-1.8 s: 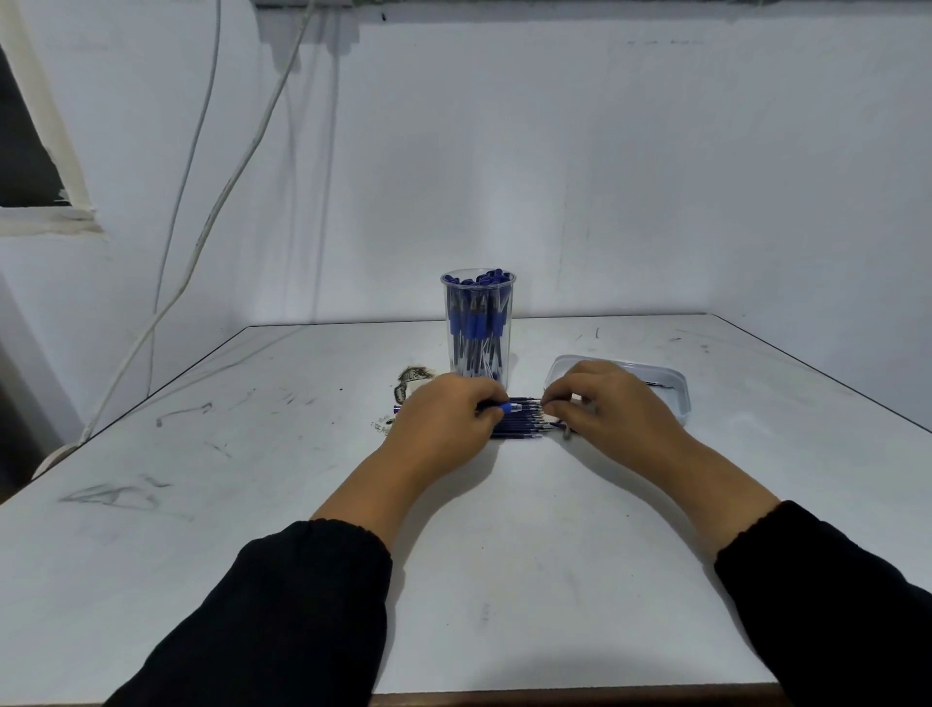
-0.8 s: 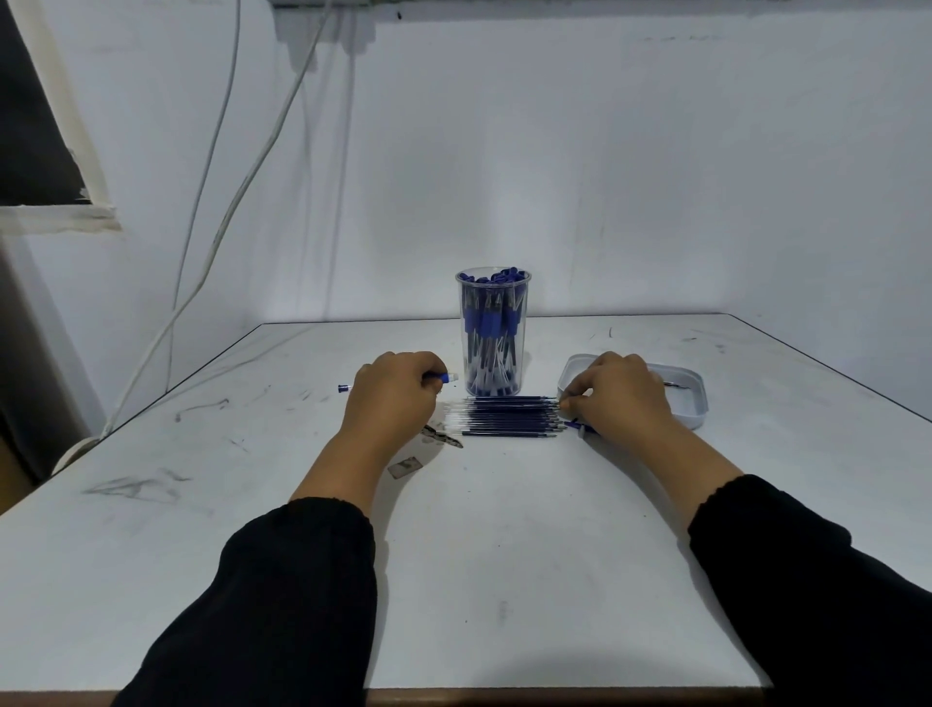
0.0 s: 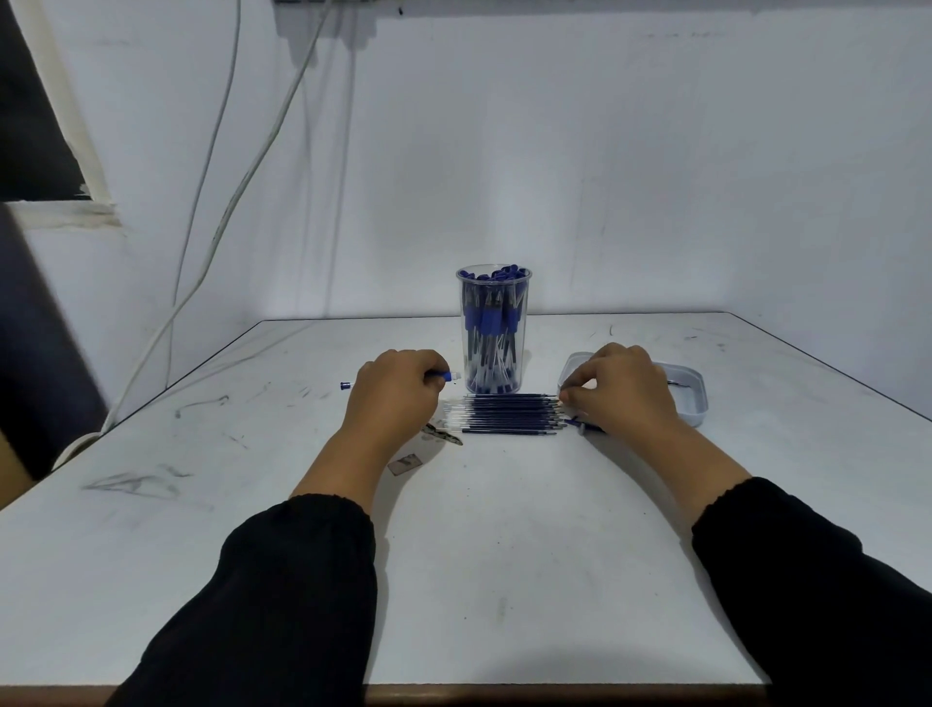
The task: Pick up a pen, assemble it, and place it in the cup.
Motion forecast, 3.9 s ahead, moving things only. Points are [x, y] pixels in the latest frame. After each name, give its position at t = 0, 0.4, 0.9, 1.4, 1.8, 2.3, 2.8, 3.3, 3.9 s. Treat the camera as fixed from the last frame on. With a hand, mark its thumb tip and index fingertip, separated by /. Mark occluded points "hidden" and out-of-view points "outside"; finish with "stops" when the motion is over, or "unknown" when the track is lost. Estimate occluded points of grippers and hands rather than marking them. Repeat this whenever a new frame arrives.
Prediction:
clear pen barrel with blue grip: [438, 376] [459, 381] [489, 390] [492, 391] [493, 392] [486, 381] [485, 376] [489, 377] [504, 390]
blue ink refill: [671, 382] [671, 382] [628, 376] [627, 383] [623, 386] [561, 369] [561, 373] [557, 376] [526, 391]
left hand: [432, 368]/[447, 368] [454, 372]/[469, 370] [487, 384]/[503, 380] [491, 384]/[504, 379] [492, 385]/[507, 380] [482, 371]/[495, 361] [481, 368]/[492, 360] [484, 367]/[494, 357] [499, 383]/[512, 377]
right hand: [567, 385]/[562, 385] [651, 372]/[640, 364] [646, 390]/[630, 391] [648, 395]/[637, 397] [646, 388]/[629, 387] [588, 374]/[541, 362] [585, 378]/[541, 366] [585, 379]/[539, 372] [534, 391]/[513, 345]

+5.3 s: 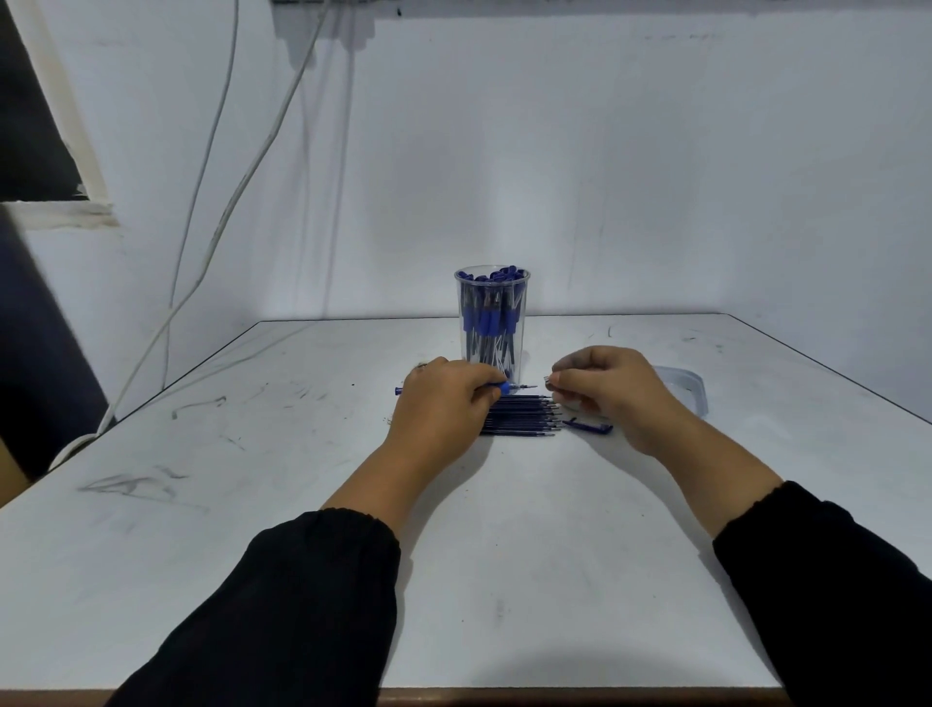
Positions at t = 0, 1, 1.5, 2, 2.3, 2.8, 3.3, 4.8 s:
clear pen barrel with blue grip: [498, 388] [515, 383] [513, 382] [514, 381] [516, 383] [506, 381] [503, 386] [511, 384]
clear and blue pen cap: [590, 426] hidden hidden hidden hidden [583, 425] [547, 387] [542, 383]
left hand: [493, 377]/[506, 369] [509, 380]/[519, 371] [506, 377]/[516, 367] [508, 379]/[519, 369] [508, 382]/[518, 373] [499, 375]/[510, 362] [498, 374]/[508, 365] [507, 361]/[515, 368]
right hand: [552, 384]/[554, 379] [538, 361]/[537, 401] [537, 364]/[533, 389] [535, 375]/[535, 392] [536, 367]/[541, 405] [592, 428]/[591, 425] [552, 390]/[550, 383] [535, 395]/[534, 385]

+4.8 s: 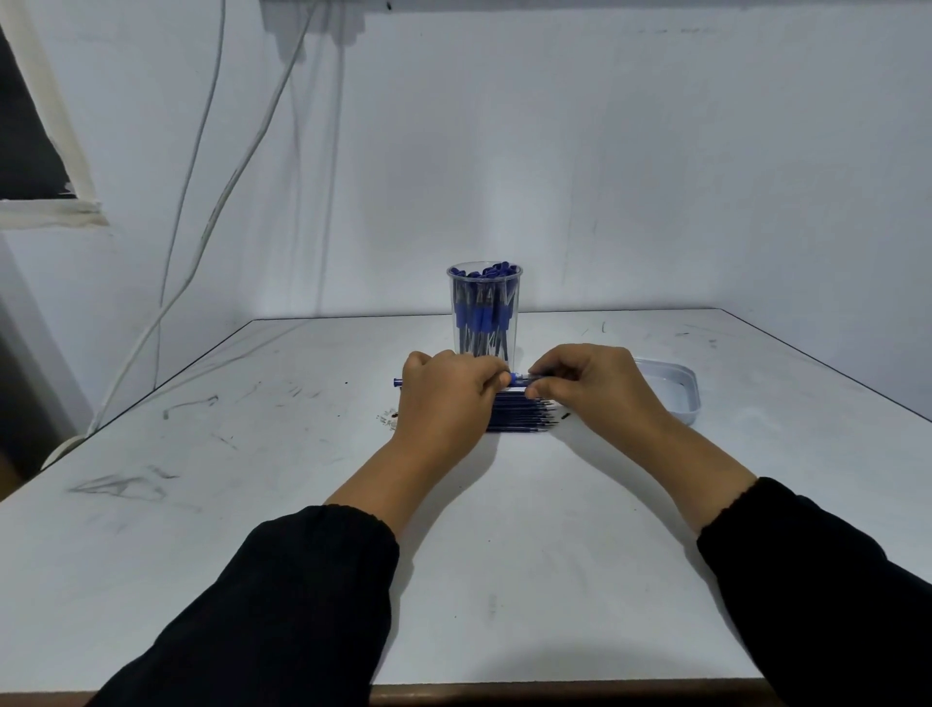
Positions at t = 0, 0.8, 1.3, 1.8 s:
clear pen barrel with blue grip: [504, 380] [556, 201] [484, 262] [474, 301]
clear and blue pen cap: [534, 379] [598, 176] [494, 233] hidden
left hand: [500, 357]/[508, 364] [499, 334]/[450, 295] [492, 339]/[451, 303] [492, 339]/[451, 306]
right hand: [527, 391]/[527, 381] [593, 180]/[609, 161] [493, 228]/[490, 220] [470, 249]/[494, 293]

